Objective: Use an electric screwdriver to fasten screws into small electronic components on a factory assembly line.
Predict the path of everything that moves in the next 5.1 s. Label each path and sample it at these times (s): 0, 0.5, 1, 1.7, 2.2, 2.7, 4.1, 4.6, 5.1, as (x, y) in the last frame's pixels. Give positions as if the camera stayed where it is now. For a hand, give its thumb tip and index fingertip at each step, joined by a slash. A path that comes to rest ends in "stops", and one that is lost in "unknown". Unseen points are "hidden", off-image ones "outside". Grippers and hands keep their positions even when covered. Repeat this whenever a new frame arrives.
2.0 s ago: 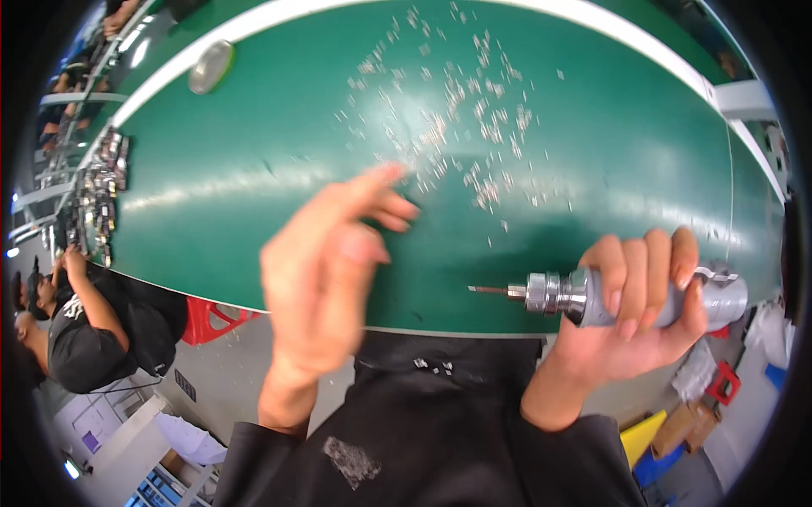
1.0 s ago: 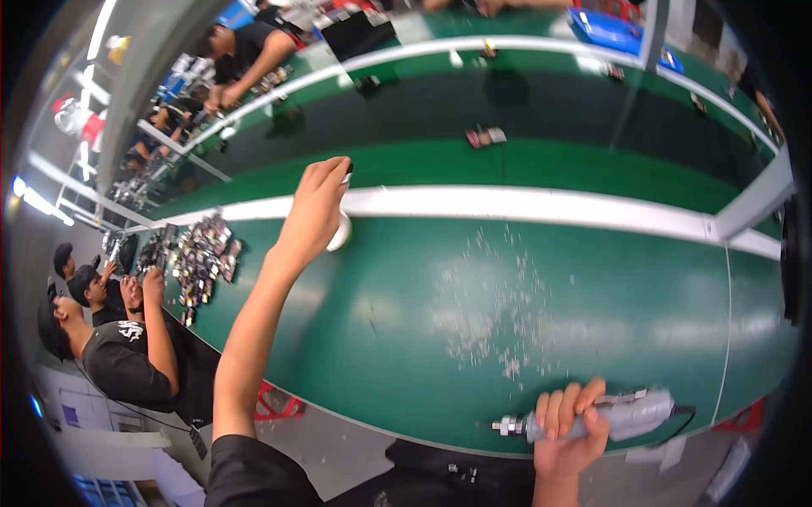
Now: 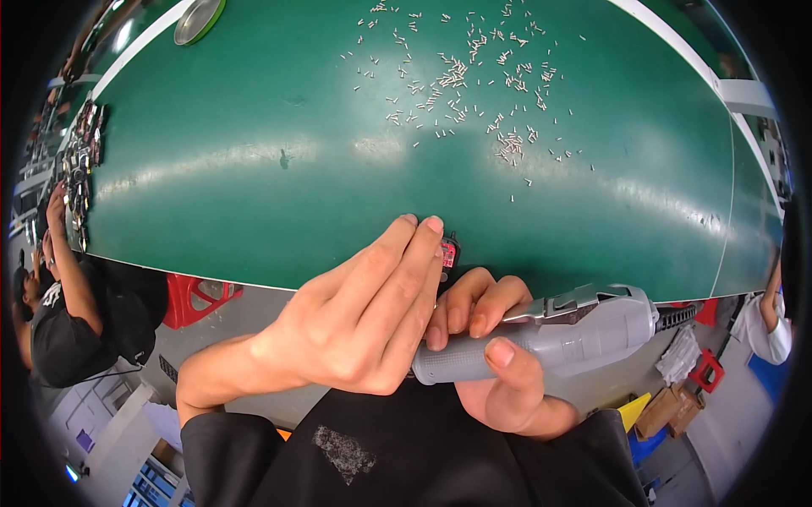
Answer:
grey electric screwdriver: (539, 342) (625, 288) (628, 283) (603, 268) (577, 261) (628, 334) (655, 278) (635, 299) (639, 281)
small black and red electronic component: (448, 257) (449, 267) (450, 266) (455, 279) (453, 271) (438, 266) (98, 163) stops
tiny silver screw: hidden hidden hidden hidden hidden hidden (395, 216) (421, 305) (467, 285)
left hand: (403, 273)/(417, 244) (404, 284)/(414, 249) (404, 277)/(410, 255) (389, 301)/(407, 266) (396, 294)/(410, 261) (409, 309)/(423, 259) (372, 213)/(378, 209) (418, 298)/(435, 303) (451, 277)/(449, 277)
right hand: (496, 352)/(482, 321) (721, 316)/(689, 283) (732, 316)/(711, 277) (702, 292)/(684, 250) (678, 328)/(645, 273) (555, 422)/(569, 357) (700, 267)/(683, 264) (728, 306)/(715, 287) (721, 280)/(706, 265)

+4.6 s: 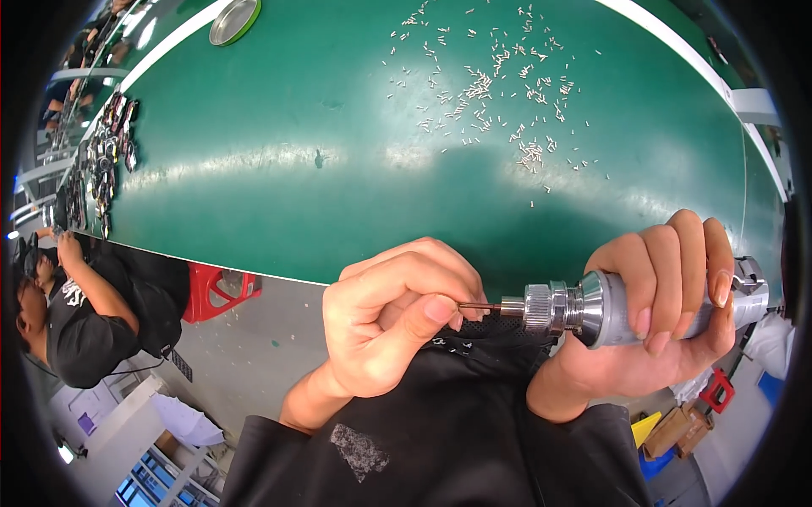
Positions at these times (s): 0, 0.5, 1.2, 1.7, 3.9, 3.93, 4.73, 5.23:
grey electric screwdriver: (647, 304) (651, 290) (655, 272) (665, 279) (638, 265) (640, 269) (697, 245) (670, 265)
small black and red electronic component: hidden hidden outside outside (507, 258) (505, 258) (154, 172) (133, 162)
tiny silver screw: (458, 305) (498, 290) (504, 268) (516, 279) hidden hidden hidden hidden
left hand: (456, 298)/(469, 304) (484, 282)/(481, 282) outside outside (459, 295)/(477, 260) (459, 295)/(479, 258) (217, 167)/(185, 129) (384, 86)/(395, 65)
right hand: (728, 311)/(718, 295) (724, 289)/(711, 276) (669, 257)/(653, 255) (673, 268)/(653, 263) (690, 319)/(674, 284) (686, 322)/(670, 285) (725, 260)/(711, 199) (692, 255)/(664, 198)

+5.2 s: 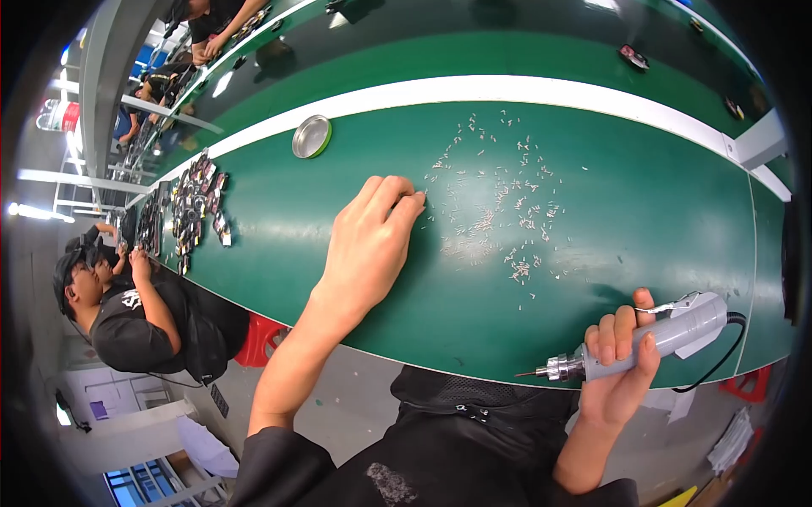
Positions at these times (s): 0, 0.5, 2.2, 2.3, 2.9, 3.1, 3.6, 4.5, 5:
grey electric screwdriver: (637, 345) (635, 351) (648, 334) (651, 333) (644, 345) (655, 350) (632, 351) (536, 397) (563, 364)
small black and red electronic component: (633, 57) (633, 57) (633, 57) (633, 57) (566, 40) (549, 79) (448, 328) (472, 349) (477, 355)
tiny silver screw: (422, 198) (384, 236) (518, 333) (522, 331) (518, 351) (528, 352) (520, 357) (493, 352) (475, 348)
left hand: (412, 211)/(418, 197) (373, 233)/(372, 238) (473, 280)/(486, 252) (485, 249)/(496, 222) (560, 58)/(548, 32) (529, 110)/(536, 75) (437, 345)/(445, 315) (455, 365)/(463, 341) (455, 364)/(466, 348)
right hand: (656, 334)/(637, 284) (649, 338)/(634, 293) (673, 330)/(676, 311) (664, 324)/(668, 309) (631, 339)/(634, 323) (645, 340)/(649, 325) (653, 338)/(659, 320) (527, 403)/(524, 385) (626, 370)/(603, 347)

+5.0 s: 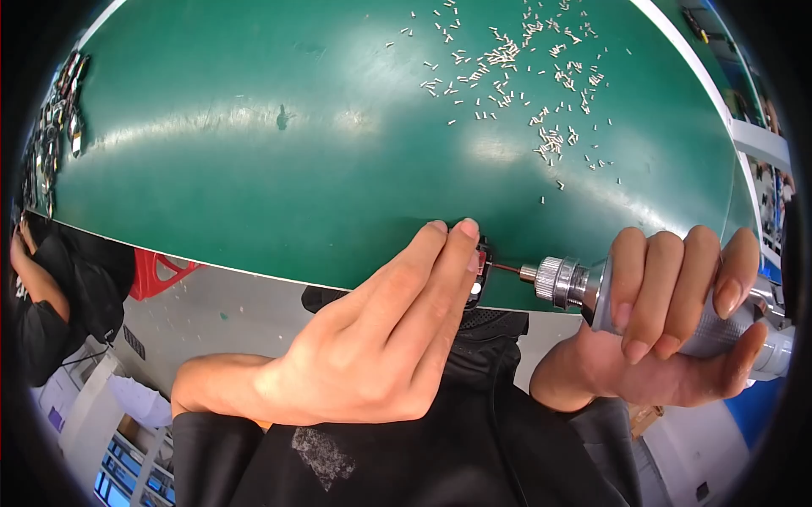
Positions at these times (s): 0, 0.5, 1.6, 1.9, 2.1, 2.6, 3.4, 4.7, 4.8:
grey electric screwdriver: (660, 308) (653, 290) (667, 290) (666, 291) (668, 293) (666, 294) (681, 326) (676, 275) (683, 273)
small black and red electronic component: (478, 271) (483, 261) (71, 156) (71, 156) (71, 156) (71, 156) (71, 156) hidden hidden
tiny silver screw: hidden hidden hidden outside outside outside (511, 292) (559, 253) (573, 255)
left hand: (421, 280)/(446, 256) (430, 281)/(451, 254) (374, 0)/outside outside outside outside (504, 281)/(513, 295) (544, 113)/(549, 92) (564, 42)/(552, 48)
right hand: (763, 342)/(732, 300) (719, 349)/(691, 319) (684, 284)/(676, 264) (678, 286)/(668, 269) (677, 288)/(669, 274) (678, 285)/(668, 271) (735, 330)/(734, 310) (710, 264)/(705, 255) (702, 259)/(693, 253)

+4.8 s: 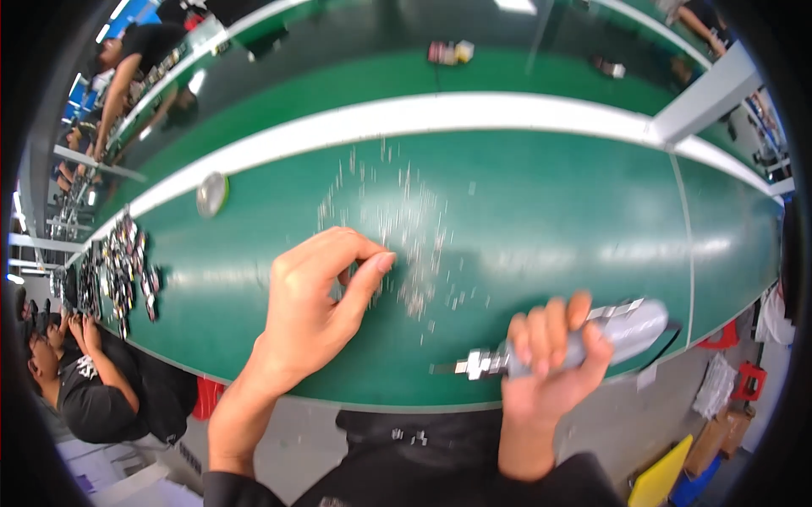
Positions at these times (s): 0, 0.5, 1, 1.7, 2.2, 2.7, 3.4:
grey electric screwdriver: (571, 345) (570, 349) (561, 353) (526, 383) (457, 431) (477, 429) (490, 386)
small black and red electronic component: (449, 52) (444, 52) (400, 56) (332, 364) (382, 380) (394, 384) (401, 383)
tiny silver screw: (433, 369) (436, 374) (427, 382) (408, 407) hidden hidden (406, 381)
left hand: (376, 248)/(377, 251) (447, 76)/(427, 52) (399, 85)/(409, 55) (336, 372)/(344, 339) (375, 378)/(386, 360) (397, 392)/(395, 371) (387, 390)/(392, 378)
right hand: (595, 321)/(578, 322) (575, 340)/(559, 339) (566, 341)/(550, 339) (548, 368)/(537, 361) (438, 431)/(430, 424) (479, 437)/(468, 428) (529, 393)/(523, 372)

